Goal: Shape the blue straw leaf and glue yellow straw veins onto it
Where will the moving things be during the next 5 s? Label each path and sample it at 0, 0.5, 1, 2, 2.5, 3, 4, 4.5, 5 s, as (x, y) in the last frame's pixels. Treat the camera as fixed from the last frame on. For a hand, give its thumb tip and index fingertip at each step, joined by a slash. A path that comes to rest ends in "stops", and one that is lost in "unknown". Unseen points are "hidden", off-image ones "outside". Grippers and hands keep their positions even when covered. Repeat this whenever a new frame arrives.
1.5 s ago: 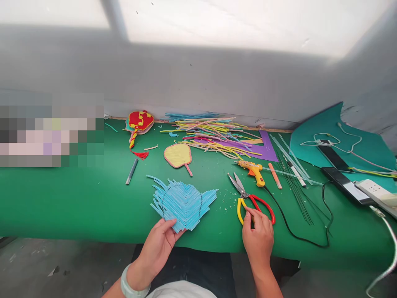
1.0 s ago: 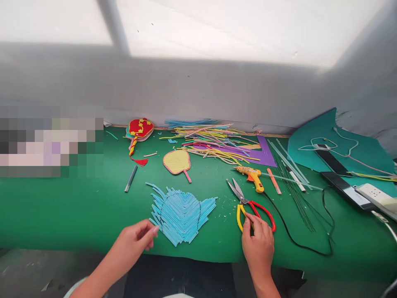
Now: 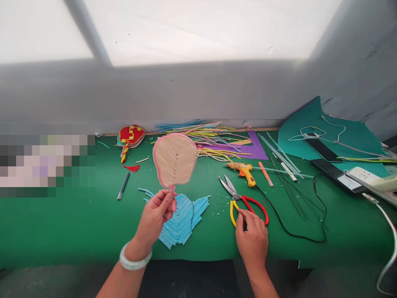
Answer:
yellow fan with pink rim: (175, 160) (185, 180) (186, 182) (163, 177) (161, 178) (145, 173) (103, 199) (97, 199) (91, 201)
left hand: (173, 192)/(175, 197) (180, 213)/(179, 220) (180, 213)/(180, 221) (174, 208)/(171, 212) (174, 207)/(170, 210) (160, 201)/(157, 204) (110, 209)/(107, 220) (104, 212)/(103, 219) (103, 213)/(104, 222)

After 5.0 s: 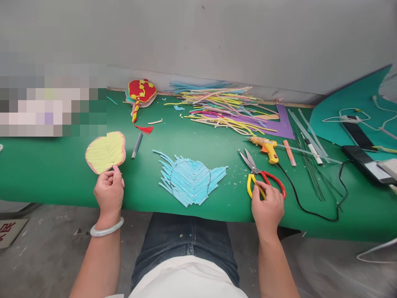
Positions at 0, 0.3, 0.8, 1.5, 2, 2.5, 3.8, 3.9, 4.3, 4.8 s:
yellow fan with pink rim: (105, 153) (108, 153) (110, 148) (188, 175) (178, 166) (194, 176) (195, 183) stops
left hand: (120, 168)/(121, 176) (120, 166)/(120, 176) (123, 168)/(121, 174) (190, 207)/(185, 213) (188, 194)/(182, 200) (201, 204)/(195, 210) (203, 212)/(196, 218) (203, 212)/(196, 218) stops
right hand: (257, 188)/(256, 182) (258, 187)/(257, 183) (259, 188)/(258, 183) (260, 187)/(261, 183) (263, 189)/(264, 183) (226, 195)/(225, 190) stops

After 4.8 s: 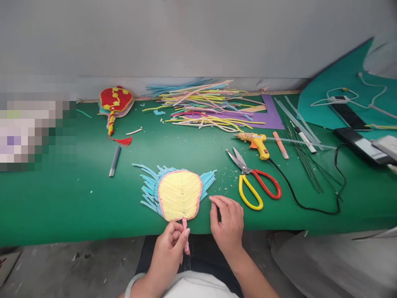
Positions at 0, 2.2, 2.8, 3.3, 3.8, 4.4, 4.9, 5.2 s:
yellow fan with pink rim: (180, 195) hidden hidden (176, 195) (177, 196) (131, 187) (105, 186) (91, 186)
right hand: (216, 204)/(210, 199) (216, 200)/(211, 195) (217, 200)/(212, 195) (219, 200)/(214, 195) (218, 200)/(213, 195) (225, 200)/(221, 194) (247, 187)/(256, 173) (253, 192)/(258, 177)

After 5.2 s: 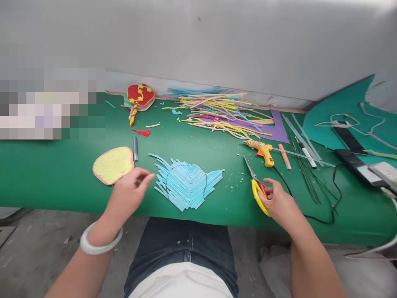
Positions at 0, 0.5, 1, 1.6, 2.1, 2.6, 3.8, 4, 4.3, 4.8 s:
blue straw leaf: (187, 184) (189, 181) (184, 193) (184, 193) (184, 193) (190, 186) (189, 172) (183, 165) (180, 167) (180, 170)
red and yellow scissors: (256, 181) (246, 226) (231, 238) (228, 238) (229, 236) (233, 227) (230, 222) (224, 216) (217, 210) (215, 209)
left hand: (151, 175)/(149, 178) (196, 197)/(198, 186) (180, 219)/(181, 223) (180, 220)/(184, 227) (175, 221)/(175, 219) (187, 199)/(182, 203) (196, 176)/(193, 168) (190, 172)/(186, 161) (187, 175)/(181, 163) (190, 178)/(178, 162)
right hand: (257, 193)/(262, 181) (237, 228)/(231, 214) (222, 242)/(220, 227) (219, 242)/(217, 227) (220, 238)/(218, 225) (223, 228)/(220, 215) (225, 223)/(217, 216) (219, 217)/(213, 207) (209, 213)/(205, 202) (208, 214)/(204, 204)

